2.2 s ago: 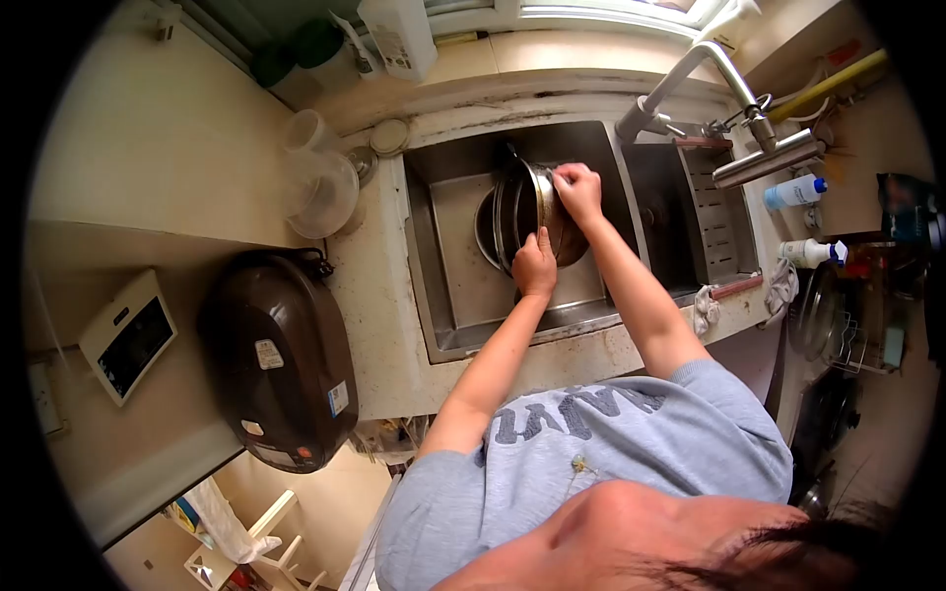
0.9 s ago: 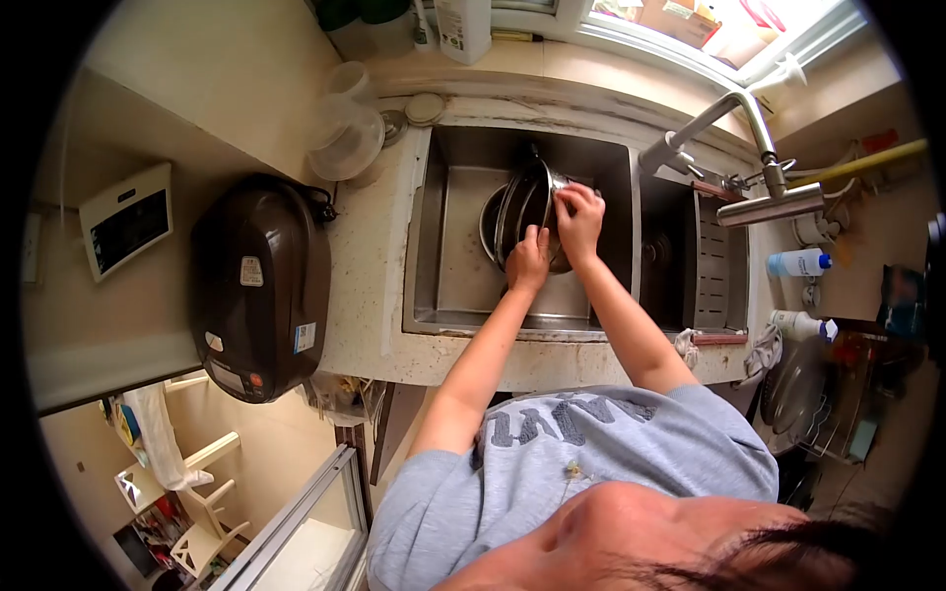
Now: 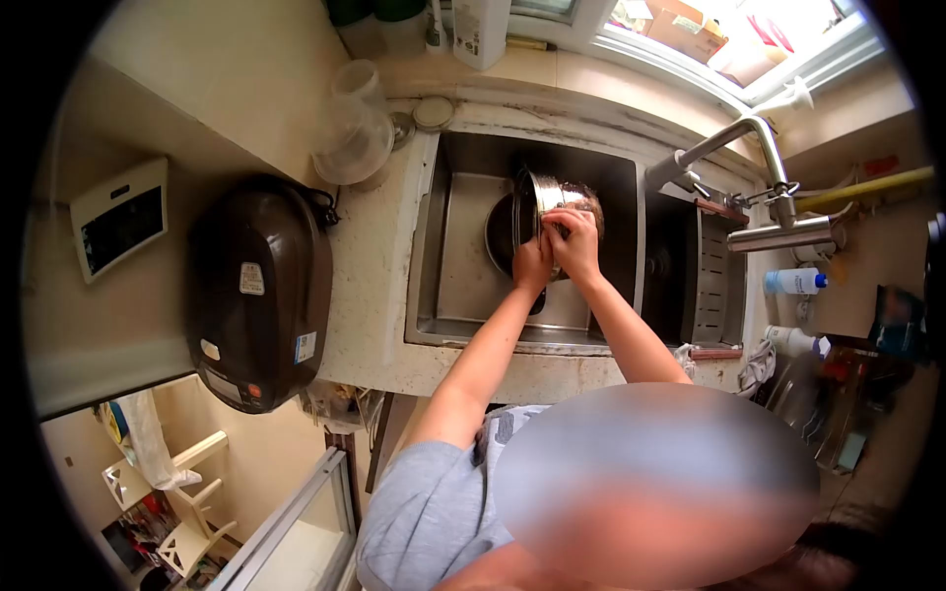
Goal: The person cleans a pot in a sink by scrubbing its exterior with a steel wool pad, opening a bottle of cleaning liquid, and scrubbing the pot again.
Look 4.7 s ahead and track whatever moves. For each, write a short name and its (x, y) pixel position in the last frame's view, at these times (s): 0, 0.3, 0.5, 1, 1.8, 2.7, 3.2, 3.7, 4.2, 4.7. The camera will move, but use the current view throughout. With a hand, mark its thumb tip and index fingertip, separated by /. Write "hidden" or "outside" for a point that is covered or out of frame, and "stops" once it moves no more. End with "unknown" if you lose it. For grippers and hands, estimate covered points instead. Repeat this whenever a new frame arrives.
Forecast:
steel wool pad: (562, 228) (550, 199) (531, 194) (528, 179) (552, 212) (555, 198) (549, 167) (552, 221) (551, 187) (550, 211)
left hand: (548, 230)/(548, 242) (547, 237)/(540, 238) (532, 239)/(527, 245) (531, 236)/(522, 236) stops
right hand: (548, 219)/(548, 214) (539, 196)/(539, 193) (522, 196)/(522, 195) (520, 184)/(520, 178) (539, 207)/(542, 201) (544, 192)/(549, 192) (545, 169)/(546, 166) (538, 215)/(539, 209) (540, 187)/(542, 184) (538, 203)/(545, 190)

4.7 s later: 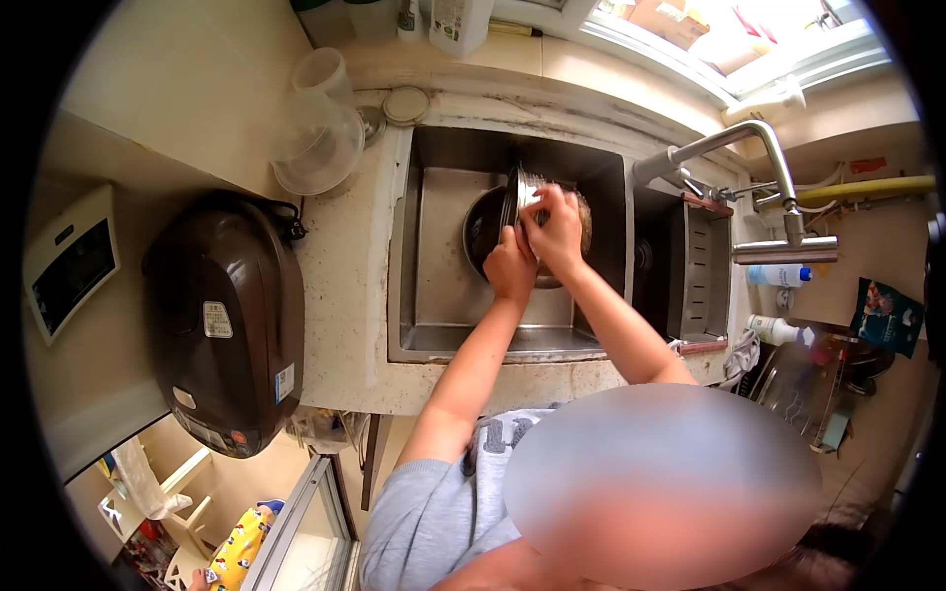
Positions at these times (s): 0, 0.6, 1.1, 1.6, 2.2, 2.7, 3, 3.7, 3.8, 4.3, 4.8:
steel wool pad: (541, 216) (539, 198) (539, 227) (540, 177) (537, 206) (544, 214) (544, 203) (550, 186) (547, 240) (533, 250) (538, 187)
left hand: (520, 227)/(517, 241) (518, 227)/(515, 242) (518, 228)/(516, 243) (516, 229)/(514, 243) (518, 230)/(515, 243) (516, 231)/(514, 242) (516, 228)/(513, 240) (523, 259)/(506, 261) (524, 271)/(507, 273) stops
right hand: (528, 206)/(536, 192) (526, 190)/(533, 182) (524, 212)/(533, 211) (530, 184)/(533, 175) (529, 198)/(534, 196) (530, 204)/(538, 199) (528, 195)/(538, 192) (536, 185)/(545, 180) (530, 230)/(534, 225) (523, 230)/(526, 229) (529, 187)/(534, 186)

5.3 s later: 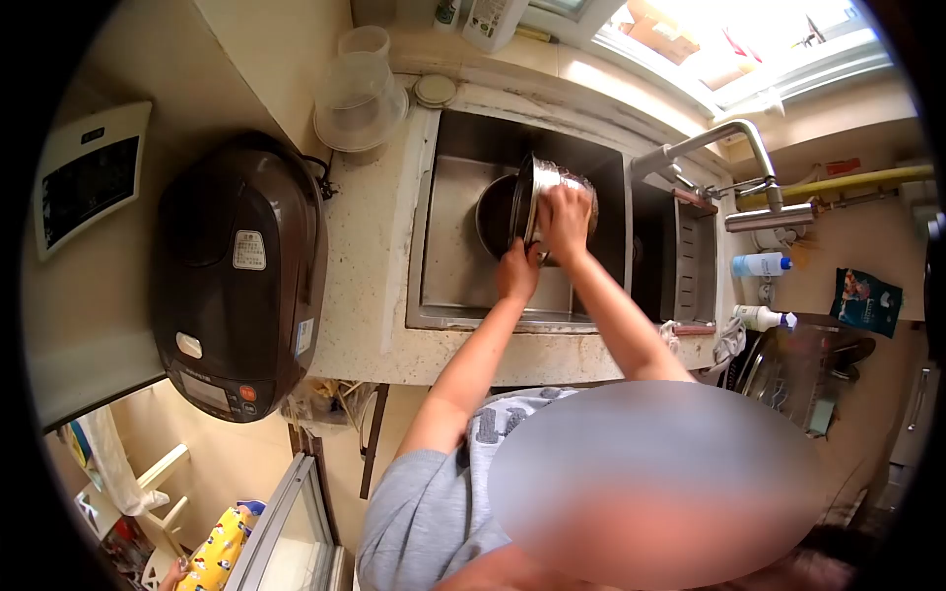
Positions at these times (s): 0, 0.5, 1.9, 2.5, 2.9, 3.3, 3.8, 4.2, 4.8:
left hand: (537, 244)/(524, 250) (533, 244)/(525, 244) (539, 264)/(530, 247) (535, 264)/(529, 249) (540, 253)/(532, 239) (531, 263)/(527, 247) (531, 257)/(524, 243) (524, 260)/(520, 244) (533, 257)/(530, 247)
right hand: (543, 204)/(547, 199) (538, 216)/(541, 217) (544, 208)/(548, 192) (531, 201)/(540, 190) (542, 232)/(549, 215) (560, 211)/(563, 213) (539, 238)/(543, 233) (544, 226)/(546, 220) (544, 212)/(549, 204)

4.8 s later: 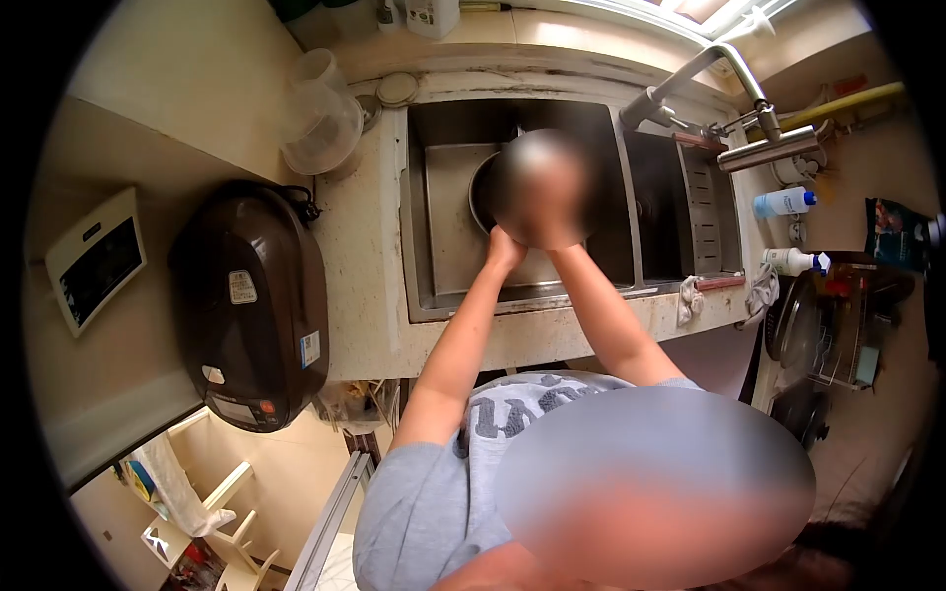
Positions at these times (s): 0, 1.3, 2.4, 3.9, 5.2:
steel wool pad: hidden (558, 196) (558, 165) (538, 138) (565, 148)
left hand: (527, 232)/(524, 223) (516, 242)/(522, 217) (512, 249)/(517, 225) (518, 172)/(520, 191) (524, 149)/(523, 163)
right hand: (526, 186)/(530, 176) (540, 189)/(544, 190) (544, 158)/(547, 159) (527, 143)/(527, 141) (555, 145)/(558, 147)

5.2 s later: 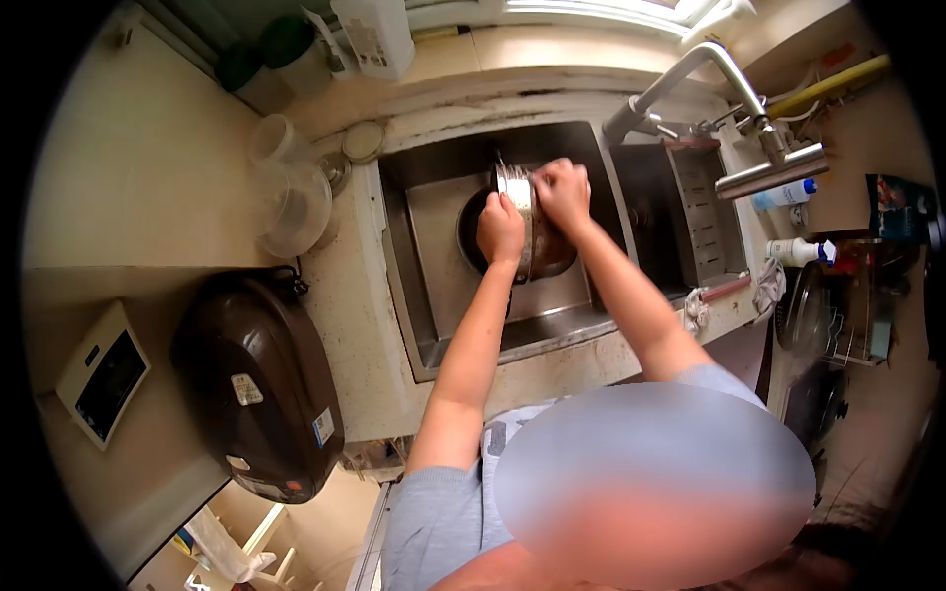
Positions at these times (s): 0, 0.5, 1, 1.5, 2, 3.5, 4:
steel wool pad: (548, 180) (552, 184) (556, 199) (565, 205) (569, 207) hidden hidden
left hand: (505, 192)/(506, 205) (504, 192)/(505, 205) (505, 192)/(506, 205) (565, 219)/(560, 197) (558, 205)/(557, 202) (484, 204)/(492, 207) (492, 201)/(497, 209)
right hand: (537, 179)/(541, 180) (538, 180)/(542, 181) (539, 193)/(543, 193) (578, 194)/(574, 183) (583, 190)/(569, 180) (527, 219)/(524, 198) (518, 189)/(517, 173)

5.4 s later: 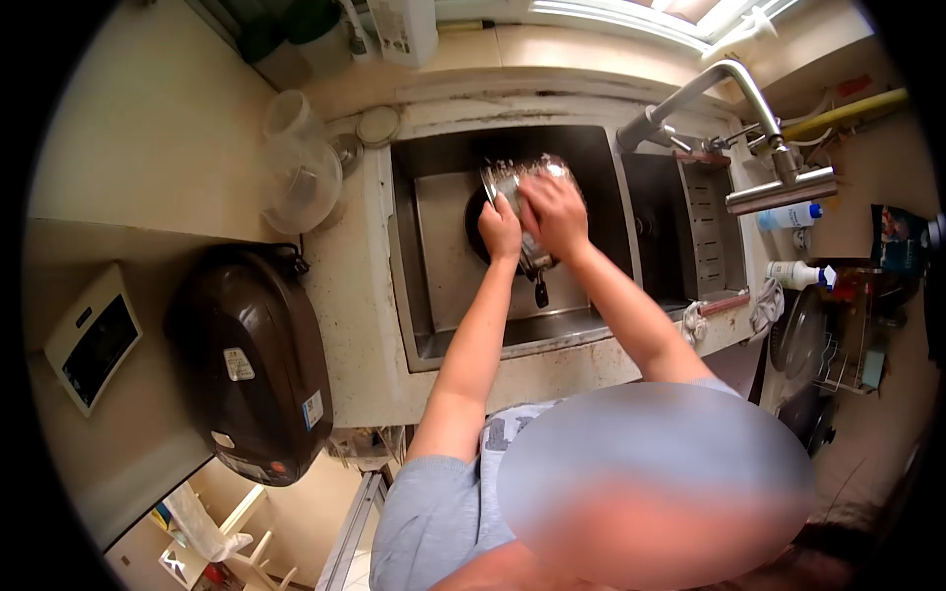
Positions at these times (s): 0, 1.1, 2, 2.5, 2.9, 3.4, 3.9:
steel wool pad: hidden (553, 240) (556, 244) (555, 192) (568, 189) (586, 197) (560, 253)
left hand: (498, 193)/(503, 200) (496, 190)/(499, 200) (497, 189)/(499, 200) (498, 192)/(502, 204) (497, 194)/(502, 206) (510, 208)/(517, 214) (539, 208)/(525, 232)
right hand: (527, 202)/(523, 185) (545, 238)/(541, 225) (542, 237)/(546, 233) (543, 188)/(546, 187) (555, 189)/(563, 191) (574, 187)/(577, 187) (550, 237)/(558, 241)

